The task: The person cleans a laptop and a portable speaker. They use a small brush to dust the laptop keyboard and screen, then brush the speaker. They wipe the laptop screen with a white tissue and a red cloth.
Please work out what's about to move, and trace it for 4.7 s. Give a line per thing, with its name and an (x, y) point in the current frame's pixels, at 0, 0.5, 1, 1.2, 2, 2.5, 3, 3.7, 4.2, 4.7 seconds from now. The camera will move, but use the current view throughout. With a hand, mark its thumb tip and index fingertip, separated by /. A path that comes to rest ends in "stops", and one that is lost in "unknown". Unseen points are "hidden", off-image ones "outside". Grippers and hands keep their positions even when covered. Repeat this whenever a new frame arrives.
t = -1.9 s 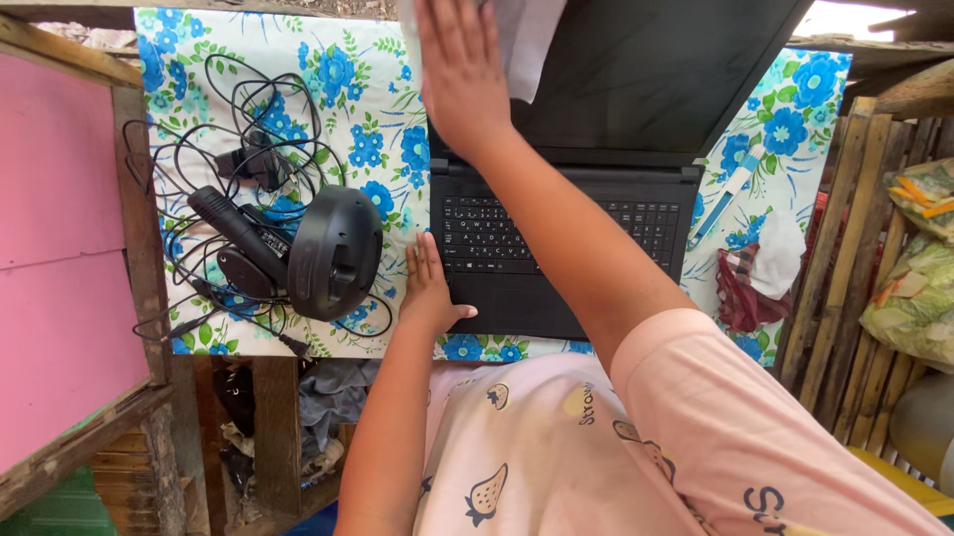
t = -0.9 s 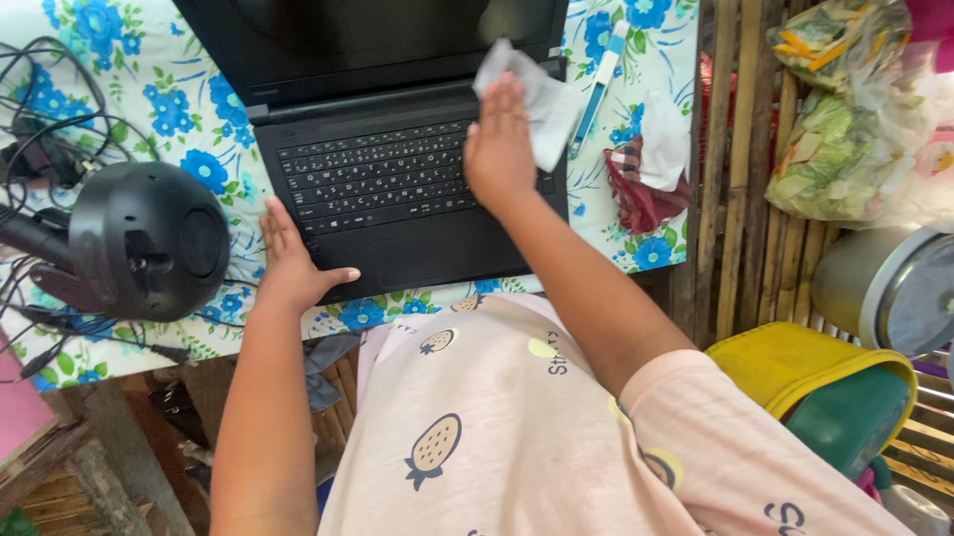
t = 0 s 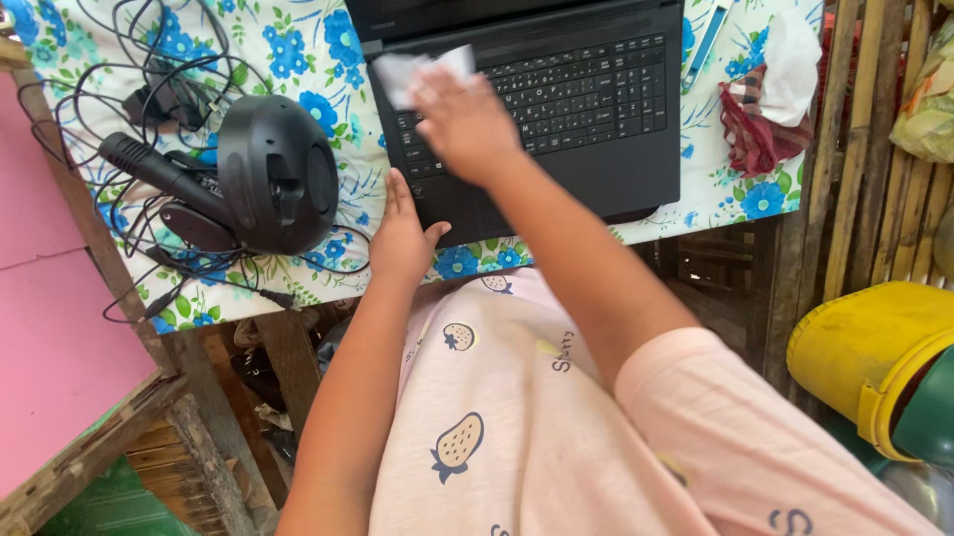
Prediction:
white tissue: (423, 74) (566, 55) (588, 69) stops
red plaid cloth: (760, 134) (760, 134) (745, 101) (732, 135) (760, 174) (673, 198) (655, 169) outside outside outside
crumpled white tissue: (789, 69) (789, 69) (789, 69) (769, 77) (798, 80) stops
left hand: (448, 228)/(387, 172) (448, 234)/(392, 178) (494, 195)/(423, 169) (523, 195)/(481, 163) (718, 166)/(704, 148) (642, 165)/(656, 168) (626, 162)/(638, 162) (486, 238)/(427, 176) stops
right hand: (431, 127)/(423, 88) (576, 93)/(581, 60) (737, 131)/(760, 118) (749, 141)/(754, 135) (777, 132)/(747, 138) (762, 149)/(758, 143) (699, 118)/(661, 108) outside outside unknown

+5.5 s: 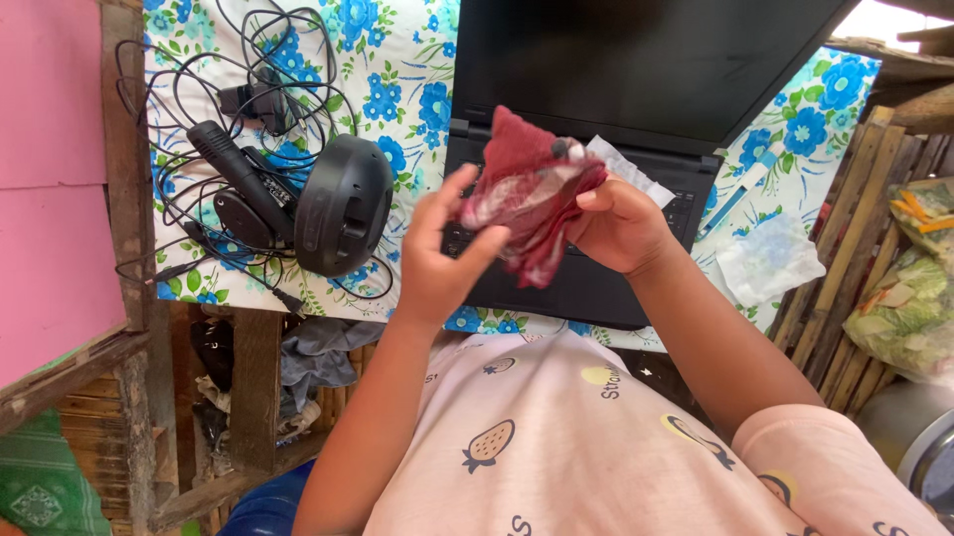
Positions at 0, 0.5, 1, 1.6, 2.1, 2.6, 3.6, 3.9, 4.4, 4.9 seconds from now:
red plaid cloth: (529, 194) (554, 207) (553, 226) (556, 170) (516, 0) (492, 106) (603, 123) (638, 63) (593, 37) (566, 31)
left hand: (489, 232)/(471, 189) (587, 295)/(593, 268) (540, 228)/(518, 218) (501, 241)/(481, 210) (474, 295)/(421, 242) (476, 296)/(423, 243) (478, 296)/(427, 244) (477, 296)/(425, 245) (476, 297)/(428, 234) (475, 297)/(426, 235)
right hand: (582, 192)/(543, 161) (581, 211)/(577, 200) (639, 199)/(572, 191) (547, 147)/(567, 107) (492, 32)/outside (492, 141)/(493, 119) (613, 149)/(587, 127) (625, 100)/(626, 50) (631, 10)/(628, 15) outside/(570, 10)

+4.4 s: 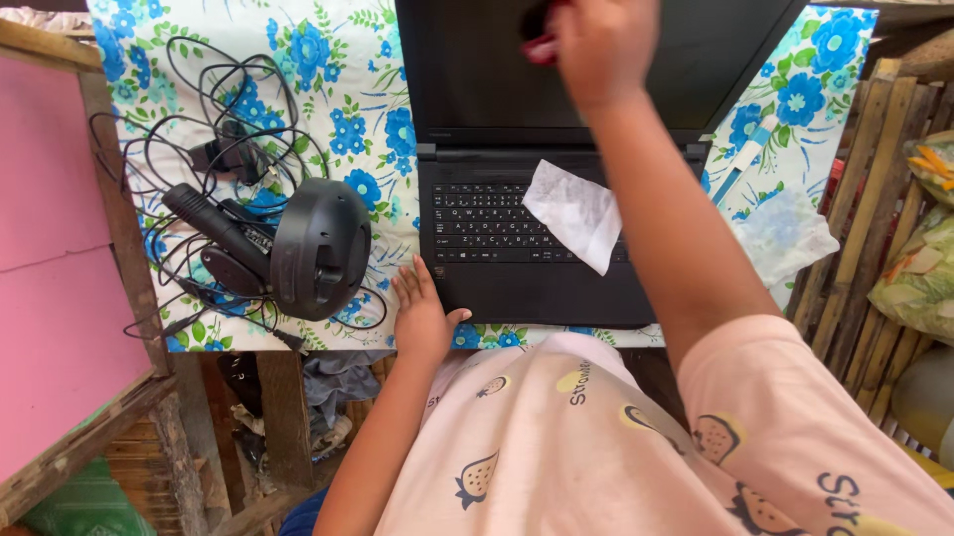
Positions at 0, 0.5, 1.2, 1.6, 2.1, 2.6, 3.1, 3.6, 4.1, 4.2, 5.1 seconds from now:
red plaid cloth: (543, 39) (513, 37) (537, 35) (463, 60) (490, 41) (470, 38) (421, 34) (421, 54) (419, 54) (429, 67) (583, 129)
right hand: (577, 5)/(575, 11) (505, 2)/(514, 14) outside/(592, 1) (475, 25)/(487, 39) (521, 13)/(531, 14) (481, 30)/(480, 23) (436, 37)/(430, 32) (435, 51)/(412, 25) (442, 64)/(428, 29) (445, 98)/(423, 54) (582, 160)/(571, 134)

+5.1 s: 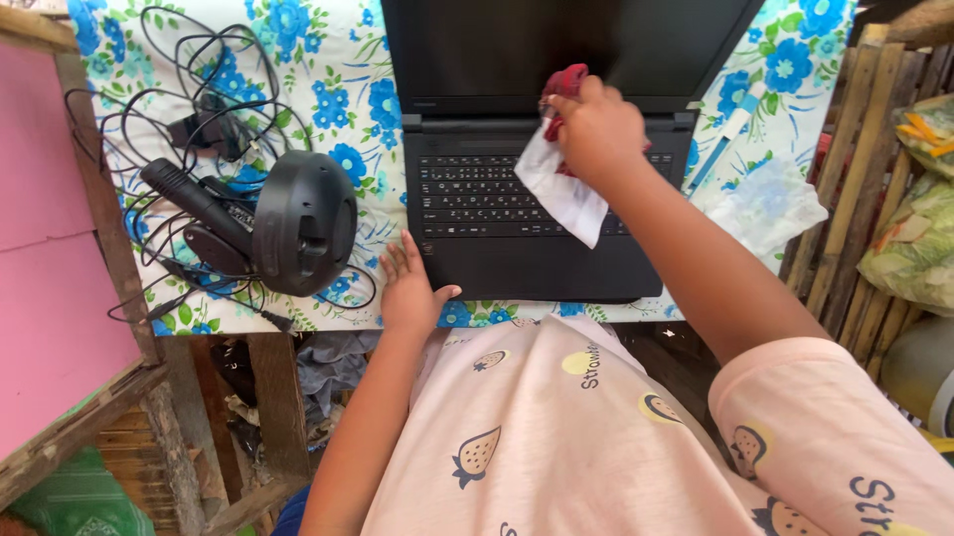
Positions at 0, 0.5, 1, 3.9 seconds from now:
red plaid cloth: (566, 97) (707, 171) (682, 290) (698, 43)
left hand: (459, 291)/(399, 231) (455, 292)/(394, 231) (506, 233)/(497, 223) (448, 289)/(410, 248)
right hand: (567, 129)/(556, 102) (717, 146)/(708, 126) (675, 268)/(646, 243) (719, 30)/outside

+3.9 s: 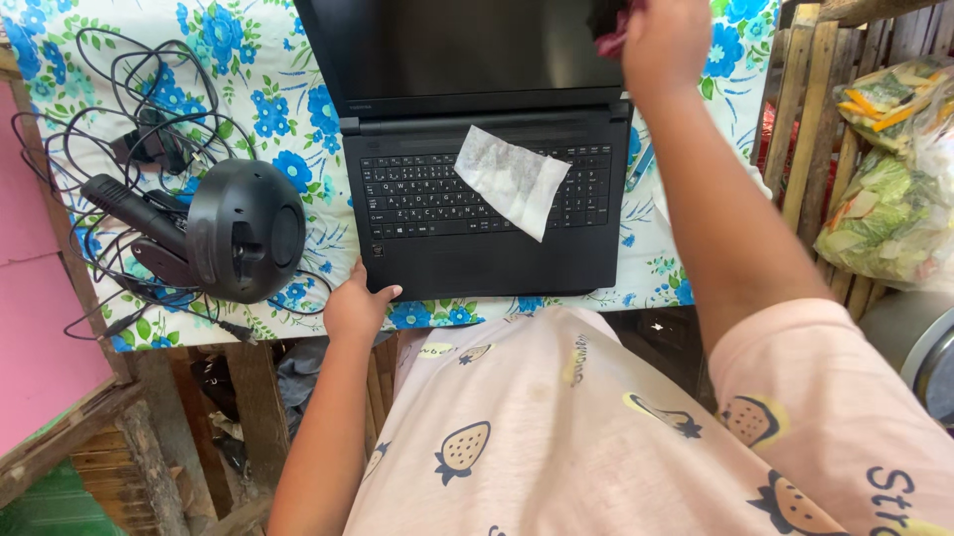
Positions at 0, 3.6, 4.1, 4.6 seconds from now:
red plaid cloth: (617, 30) hidden hidden (559, 63)
left hand: (398, 291)/(360, 253) (407, 299)/(340, 245) (411, 300)/(340, 244) (417, 299)/(339, 245)

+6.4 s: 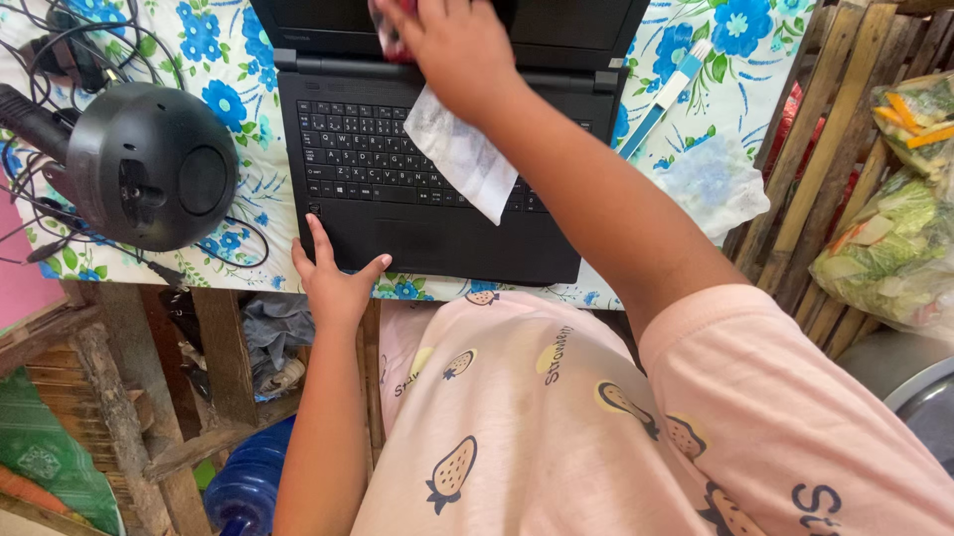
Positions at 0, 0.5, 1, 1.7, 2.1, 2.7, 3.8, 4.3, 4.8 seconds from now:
white tissue: (461, 155) (461, 155) (455, 178) (411, 20) (404, 15) (400, 17) (432, 26) (420, 26) (431, 4)
red plaid cloth: (400, 30) (526, 81) (546, 113) stops
left hand: (388, 259)/(305, 209) (447, 156)/(402, 122) (420, 143)/(418, 141) (346, 224)/(292, 210) (355, 235)/(292, 240) stops
right hand: (431, 40)/outside (506, 131)/(509, 105) (426, 119)/(437, 124) (417, 70)/(407, 17) (415, 79)/(404, 12) (415, 82)/(398, 18) (437, 89)/(441, 21) (440, 85)/(428, 21) (445, 73)/(440, 2)

